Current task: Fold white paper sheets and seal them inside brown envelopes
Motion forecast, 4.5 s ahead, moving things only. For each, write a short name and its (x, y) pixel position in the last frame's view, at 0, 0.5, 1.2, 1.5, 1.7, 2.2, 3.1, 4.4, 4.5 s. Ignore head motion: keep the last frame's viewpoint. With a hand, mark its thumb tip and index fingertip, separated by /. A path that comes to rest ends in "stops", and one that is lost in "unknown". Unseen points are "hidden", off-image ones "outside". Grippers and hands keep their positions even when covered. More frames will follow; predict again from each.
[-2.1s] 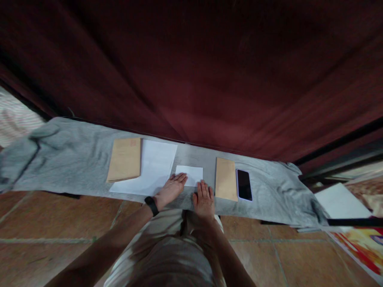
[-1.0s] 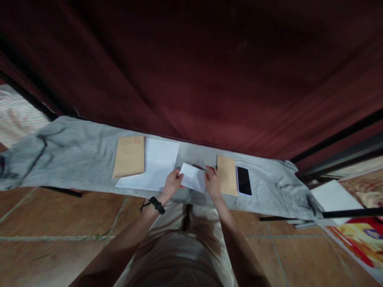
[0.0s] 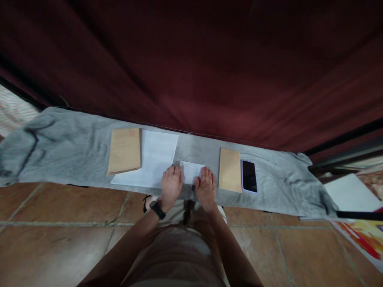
left hand: (181, 172)/(183, 168) (202, 183)/(200, 169) (195, 180)/(191, 165) (195, 180)/(190, 166) (193, 179)/(191, 165) (193, 179)/(191, 167) (194, 181)/(195, 170) (191, 176)/(186, 164) (189, 177)/(186, 165)
right hand: (197, 179)/(204, 169) (199, 181)/(202, 169) (199, 180)/(204, 169) (199, 180)/(204, 170) (196, 177)/(199, 166) (194, 177)/(196, 167) (196, 178)/(202, 168) (199, 184)/(209, 175) (199, 186)/(209, 176)

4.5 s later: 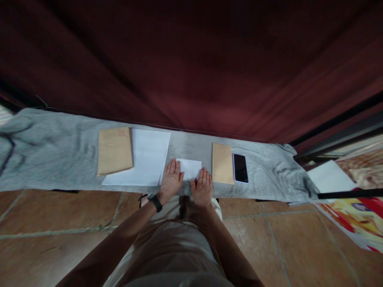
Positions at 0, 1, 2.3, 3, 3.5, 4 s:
left hand: (182, 173)/(179, 162) (176, 169)/(172, 160) (179, 171)/(178, 169) (174, 169)/(175, 161) stops
right hand: (193, 181)/(202, 171) (190, 185)/(195, 171) (198, 173)/(200, 170) (203, 180)/(205, 177) (197, 181)/(195, 172) (190, 175)/(190, 165)

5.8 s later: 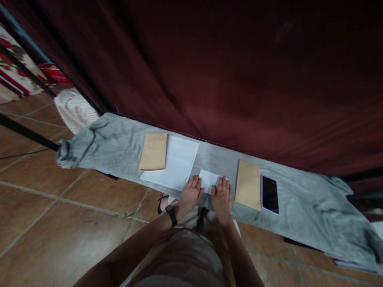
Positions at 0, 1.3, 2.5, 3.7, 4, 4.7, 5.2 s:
brown envelope: (154, 151) (154, 151) (155, 152) (175, 162) (185, 166) stops
left hand: (203, 190)/(202, 180) (195, 181)/(200, 179) (150, 161)/(142, 158) (181, 175)/(177, 177) (187, 181)/(185, 177) (187, 180)/(197, 161) (186, 184)/(200, 165)
right hand: (214, 189)/(221, 179) (219, 200)/(216, 195) (216, 200)/(216, 190) (220, 198)/(217, 189) stops

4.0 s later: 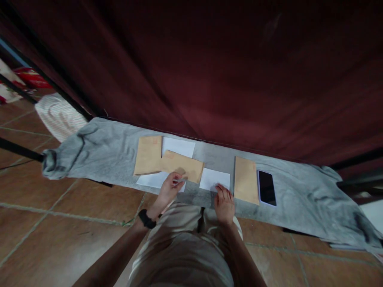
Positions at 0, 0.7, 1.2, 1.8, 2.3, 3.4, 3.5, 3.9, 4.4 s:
brown envelope: (181, 167) (181, 167) (181, 169) (183, 167) (164, 163) (165, 169) stops
left hand: (184, 182)/(181, 177) (184, 181)/(193, 160) (184, 185)/(196, 164) (186, 183)/(201, 163) (167, 177)/(182, 157) (189, 184)/(191, 168) (195, 187)/(198, 173) (218, 190)/(217, 177) (213, 191)/(209, 177)
right hand: (219, 195)/(215, 187) (218, 195)/(215, 187) (219, 196)/(215, 187) (218, 196)/(215, 187) (218, 196)/(215, 187) (217, 193)/(214, 185) (214, 191)/(211, 181) (215, 188)/(214, 176) (216, 188)/(220, 178)

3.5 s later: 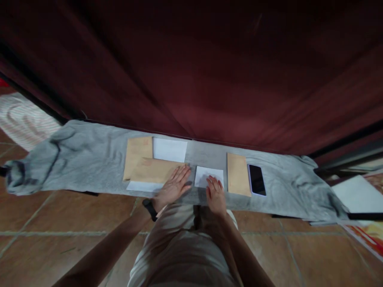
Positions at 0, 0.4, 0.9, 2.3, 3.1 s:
left hand: (190, 187)/(192, 172) (213, 187)/(211, 175) (208, 189)/(204, 175) (169, 185)/(164, 166) (145, 175)/(135, 167)
right hand: (209, 189)/(206, 180) (209, 186)/(208, 174) (211, 186)/(214, 175) (204, 179)/(203, 170) (182, 175)/(178, 173)

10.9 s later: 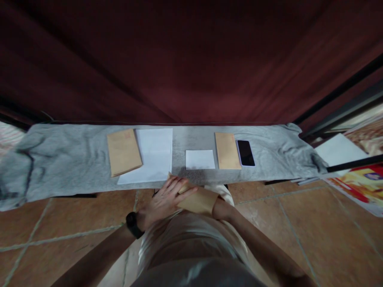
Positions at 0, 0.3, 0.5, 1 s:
brown envelope: (191, 198) (188, 191) (189, 195) (180, 181)
left hand: (178, 200)/(194, 189) (181, 198)/(190, 181) (183, 204)/(192, 184) (172, 191)/(175, 168)

